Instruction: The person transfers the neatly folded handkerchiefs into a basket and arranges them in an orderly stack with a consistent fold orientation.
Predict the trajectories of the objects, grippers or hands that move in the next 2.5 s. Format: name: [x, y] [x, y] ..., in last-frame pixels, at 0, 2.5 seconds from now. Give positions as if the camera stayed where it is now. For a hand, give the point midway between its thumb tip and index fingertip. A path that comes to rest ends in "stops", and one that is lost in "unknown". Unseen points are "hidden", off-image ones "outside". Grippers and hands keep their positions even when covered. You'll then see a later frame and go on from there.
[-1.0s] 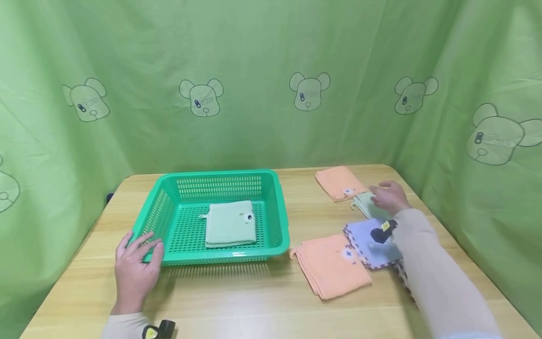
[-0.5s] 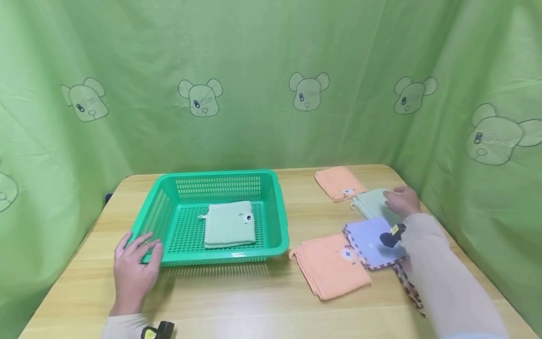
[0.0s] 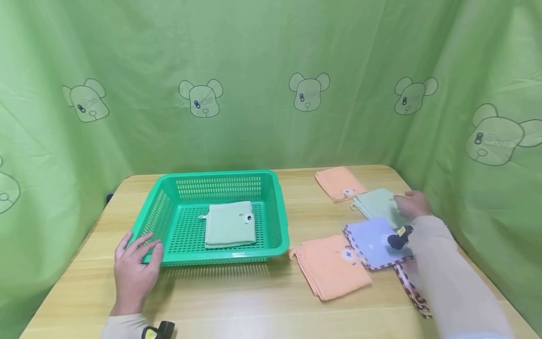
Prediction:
right hand: [413, 194] [414, 208]

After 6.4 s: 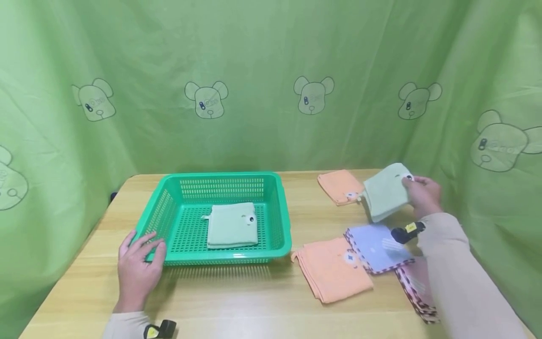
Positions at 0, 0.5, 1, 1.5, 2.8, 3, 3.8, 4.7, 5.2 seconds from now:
light green folded handkerchief: [387, 191] [384, 187] [378, 186] [371, 185] [354, 179] [352, 178] [344, 177] [334, 175] [328, 175]
right hand: [417, 177] [412, 173] [404, 172] [397, 171] [383, 163] [380, 163] [373, 163] [364, 160] [358, 159]

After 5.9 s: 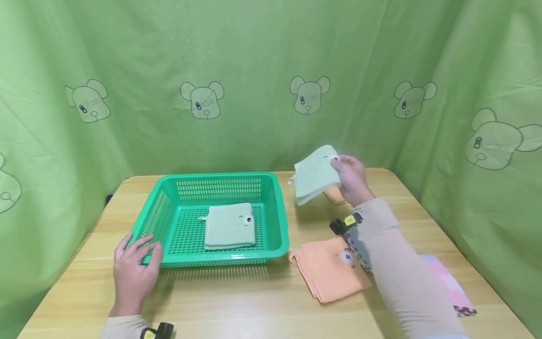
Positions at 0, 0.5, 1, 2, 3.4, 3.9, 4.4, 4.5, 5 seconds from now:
light green folded handkerchief: [316, 173] [313, 172] [308, 171] [299, 172] [285, 175] [280, 176] [273, 179] [272, 180] [267, 182]
right hand: [346, 159] [341, 157] [337, 156] [328, 157] [313, 159] [308, 160] [302, 162] [300, 163] [295, 166]

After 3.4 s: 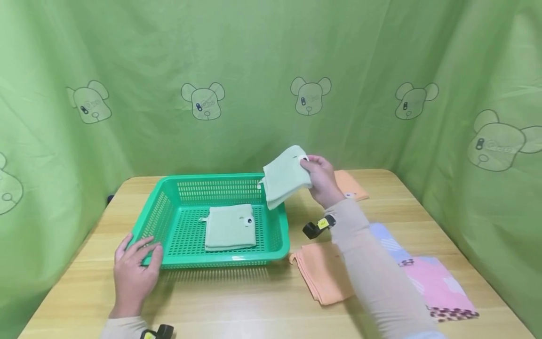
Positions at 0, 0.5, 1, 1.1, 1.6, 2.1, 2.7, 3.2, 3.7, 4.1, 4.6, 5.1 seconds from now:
light green folded handkerchief: [285, 176] [280, 177] [273, 180] [272, 181] [267, 183] [259, 185] [249, 189] [241, 190] [233, 195] [233, 197] [232, 201] [231, 204]
right hand: [314, 160] [309, 161] [302, 164] [301, 164] [295, 167] [288, 168] [279, 172] [271, 173] [260, 176] [259, 179] [257, 183] [255, 186]

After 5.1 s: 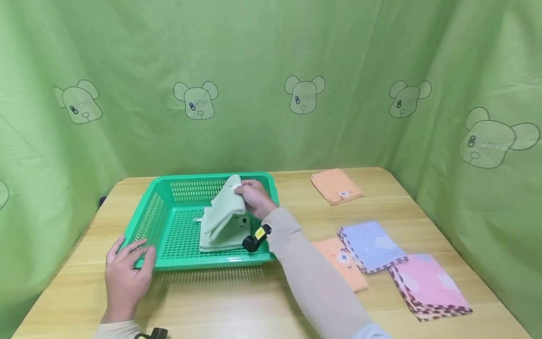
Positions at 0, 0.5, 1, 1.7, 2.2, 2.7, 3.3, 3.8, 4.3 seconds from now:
light green folded handkerchief: [225, 204] [220, 210] [213, 210] [222, 221] stops
right hand: [249, 186] [245, 193] [240, 198] [258, 212] [256, 213] [257, 208] [256, 204] [255, 198] [250, 191]

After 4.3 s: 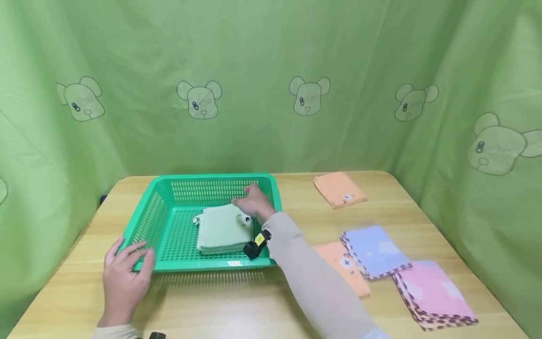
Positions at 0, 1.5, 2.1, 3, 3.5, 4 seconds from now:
right hand: [252, 193] [296, 162] [331, 162] [352, 175] [361, 183] [363, 192]

